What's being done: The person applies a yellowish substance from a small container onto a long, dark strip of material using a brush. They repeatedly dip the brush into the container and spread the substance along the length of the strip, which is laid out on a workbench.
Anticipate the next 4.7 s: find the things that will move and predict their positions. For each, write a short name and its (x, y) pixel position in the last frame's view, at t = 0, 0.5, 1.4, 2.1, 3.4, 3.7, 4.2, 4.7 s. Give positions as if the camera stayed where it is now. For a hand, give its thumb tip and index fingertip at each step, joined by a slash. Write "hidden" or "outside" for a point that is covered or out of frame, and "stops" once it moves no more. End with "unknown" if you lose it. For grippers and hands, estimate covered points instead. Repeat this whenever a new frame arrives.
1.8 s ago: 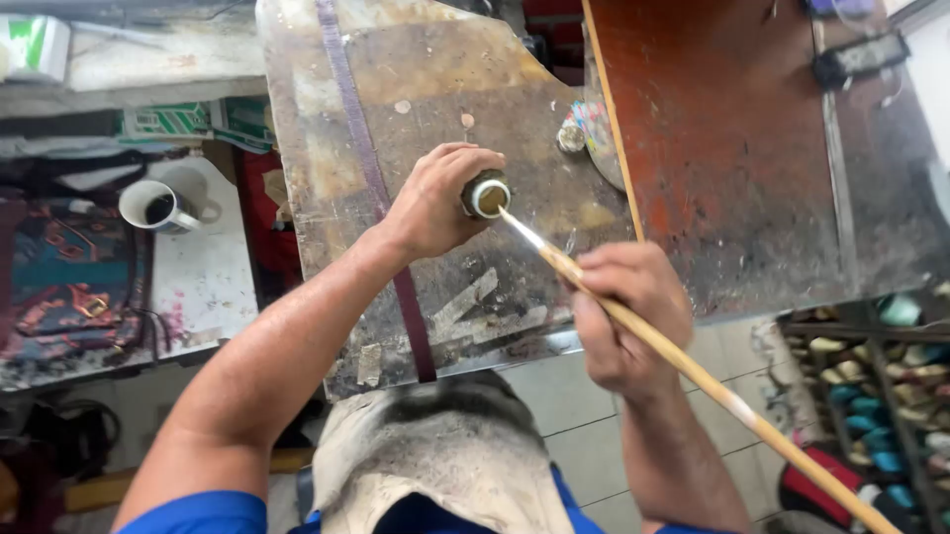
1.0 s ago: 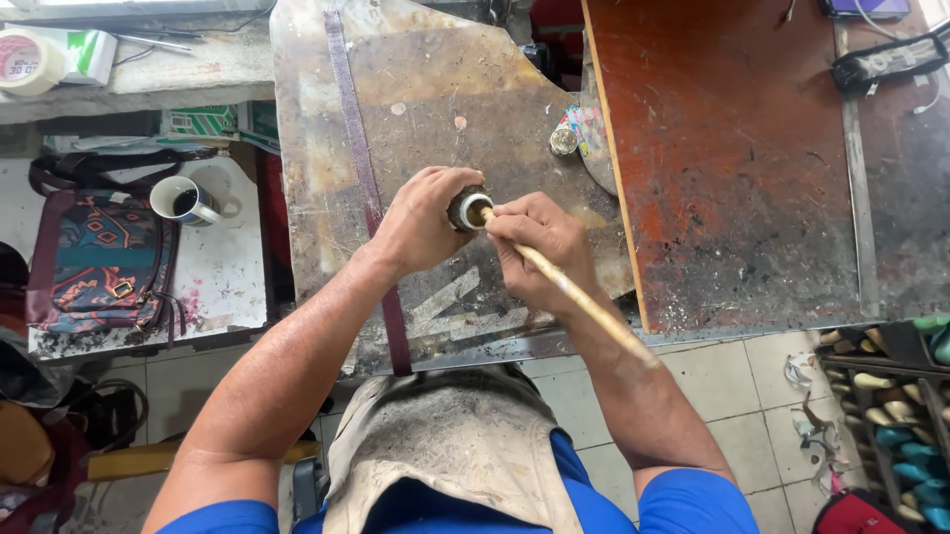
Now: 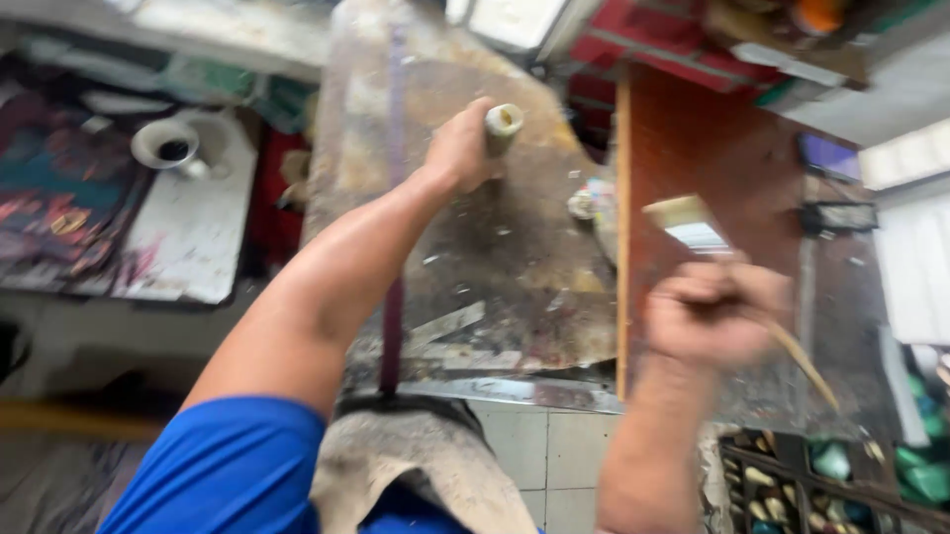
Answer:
long wooden-handled brush: (745, 304) (615, 223) (530, 156) (535, 162) (536, 155) (535, 152) (535, 151) (538, 187)
left hand: (502, 172)/(496, 113) (396, 143)/(404, 101) (396, 148)/(395, 94) (374, 259)/(373, 216) (373, 231)/(380, 208) (290, 190)/(285, 163) (382, 241)/(383, 220) (371, 247)/(370, 246)
right hand: (753, 271)/(748, 286) (543, 222)/(543, 215) (413, 207)/(426, 197) (418, 216)/(432, 209) (412, 215)/(428, 207) (412, 217)/(426, 206) (412, 217)/(427, 207) (407, 224)/(422, 219)

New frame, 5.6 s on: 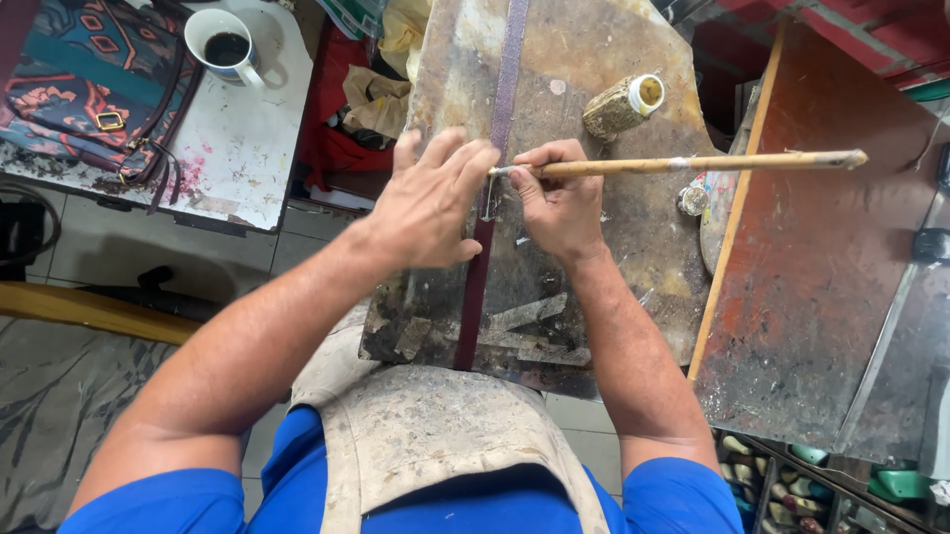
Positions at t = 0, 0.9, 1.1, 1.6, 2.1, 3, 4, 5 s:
long wooden-handled brush: (675, 165) (650, 264) (651, 217) (679, 219) (687, 234) (640, 265) (661, 199) (675, 230)
left hand: (473, 247)/(494, 157) (449, 200)/(499, 107) (448, 195)/(494, 109) stops
right hand: (517, 166)/(533, 167) (493, 284)/(501, 285) (496, 295)/(502, 290) (505, 212)/(522, 216) (510, 243)/(528, 244) (490, 330)/(503, 329) (502, 234)/(523, 232) (518, 207)/(526, 212)

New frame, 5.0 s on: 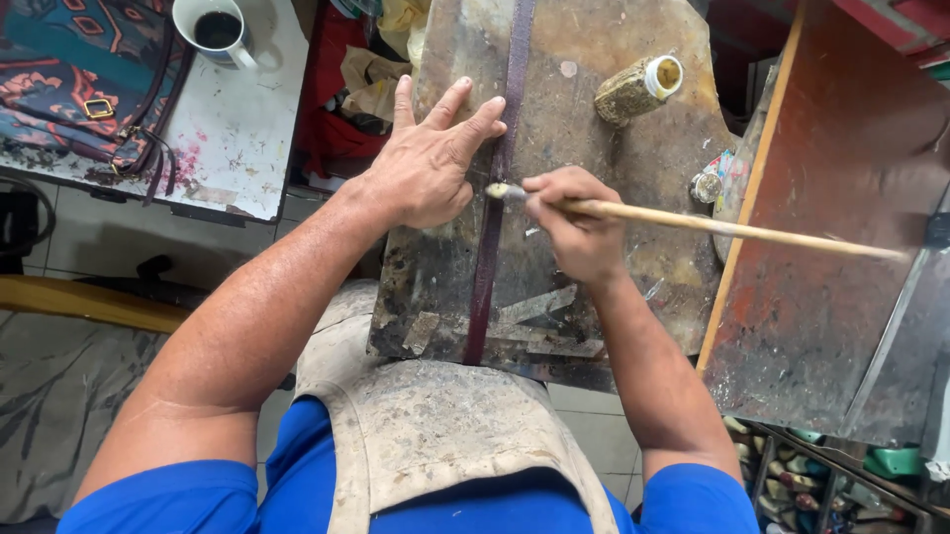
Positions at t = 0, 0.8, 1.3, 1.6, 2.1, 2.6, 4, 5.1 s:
long wooden-handled brush: (695, 224) (726, 188) (680, 160) (675, 294) (691, 364) (862, 415) (724, 235) (698, 366)
small open glue bottle: (637, 89) (637, 89) (637, 89) (637, 89) (637, 89) (637, 89) (671, 153) (636, 141)
left hand: (456, 184)/(501, 98) (456, 179)/(503, 92) (452, 188)/(490, 100) (456, 184)/(499, 98) (473, 167)/(518, 79) (622, 123)/(630, 4) (620, 164)/(684, 135) (473, 221)/(511, 185)
right hand: (528, 199)/(537, 205) (535, 197)/(546, 196) (547, 90)/(561, 98) (512, 252)/(521, 265) (503, 352)/(511, 350) (730, 342)/(728, 334) (696, 179)/(691, 190) (572, 355)/(590, 332)

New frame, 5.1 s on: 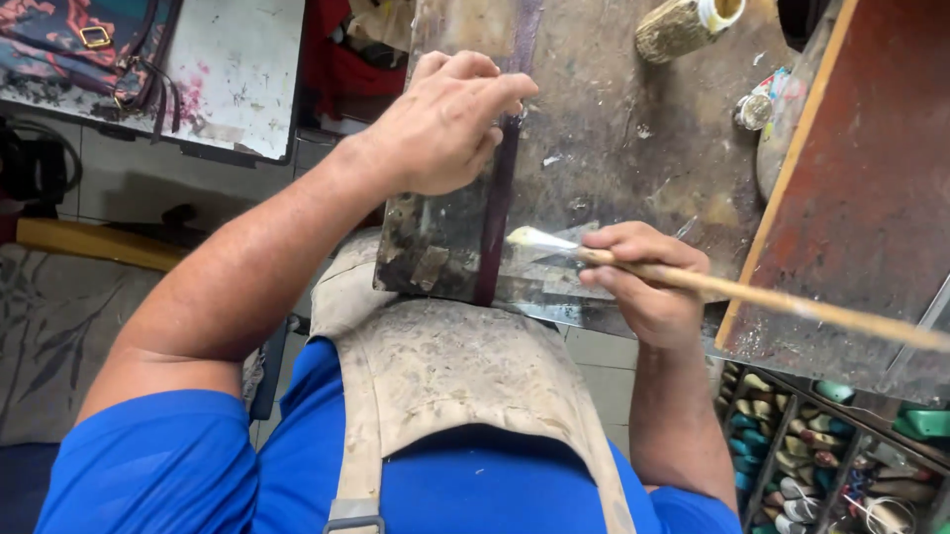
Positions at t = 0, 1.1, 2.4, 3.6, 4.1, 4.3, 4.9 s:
long wooden-handled brush: (735, 291) (698, 337) (705, 316) (679, 324) (657, 400) (672, 327) (809, 170)
left hand: (488, 135)/(531, 91) (493, 139)/(518, 69) (496, 140)/(517, 72) (491, 139)/(516, 69) (491, 137)/(515, 68) (493, 136)/(517, 67) (495, 135)/(520, 59)
right hand: (592, 281)/(613, 254) (540, 255)/(543, 263) (526, 271)/(533, 273) (541, 234)/(550, 238) (520, 295)/(530, 305) (531, 244)/(542, 249) (684, 254)/(709, 236)

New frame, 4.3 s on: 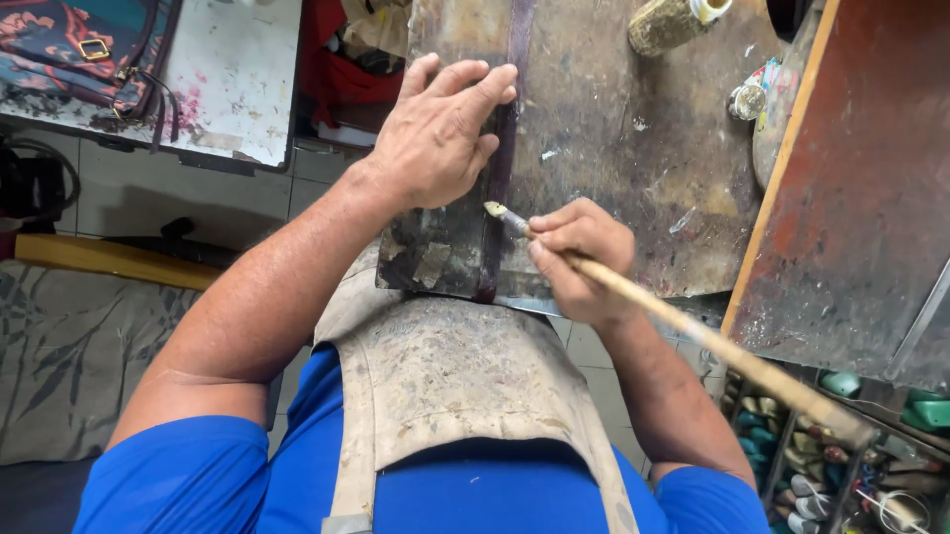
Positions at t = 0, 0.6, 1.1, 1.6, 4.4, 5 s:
long wooden-handled brush: (675, 319) (801, 158) (681, 187) stops
long maroon strip: (511, 108) (511, 108) (512, 91) (518, 82) outside outside
left hand: (489, 139)/(510, 70) (491, 138)/(512, 63) (502, 97)/(514, 34) (509, 32)/outside outside outside
right hand: (532, 242)/(542, 247) (684, 248)/(707, 228) (622, 233)/(656, 207) (501, 275)/(528, 207) outside (474, 109)/(515, 60)

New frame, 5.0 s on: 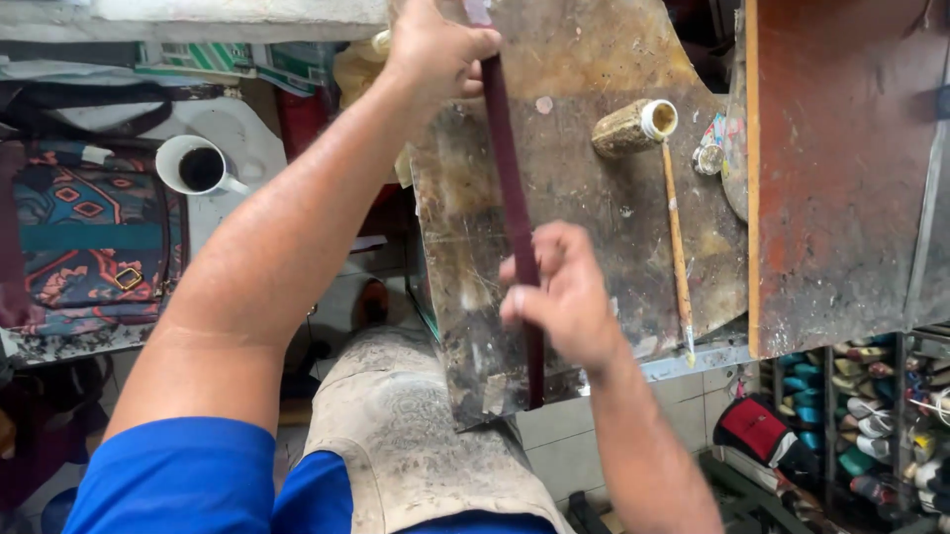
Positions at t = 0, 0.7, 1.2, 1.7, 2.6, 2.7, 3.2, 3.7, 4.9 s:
long wooden-handled brush: (678, 252) (678, 252) (678, 252) (678, 252) (678, 252) (678, 252) (678, 252) (678, 252) (936, 225)
long maroon strip: (508, 171) (522, 181) (497, 191) (505, 179) (497, 197) stops
right hand: (511, 299)/(532, 252) (587, 401)/(592, 369) (587, 412)/(585, 391) (577, 358)/(576, 336) (659, 332)/(665, 312) (687, 288)/(701, 262) (651, 312)/(637, 285) (687, 269)/(688, 233) (813, 221)/(822, 219)

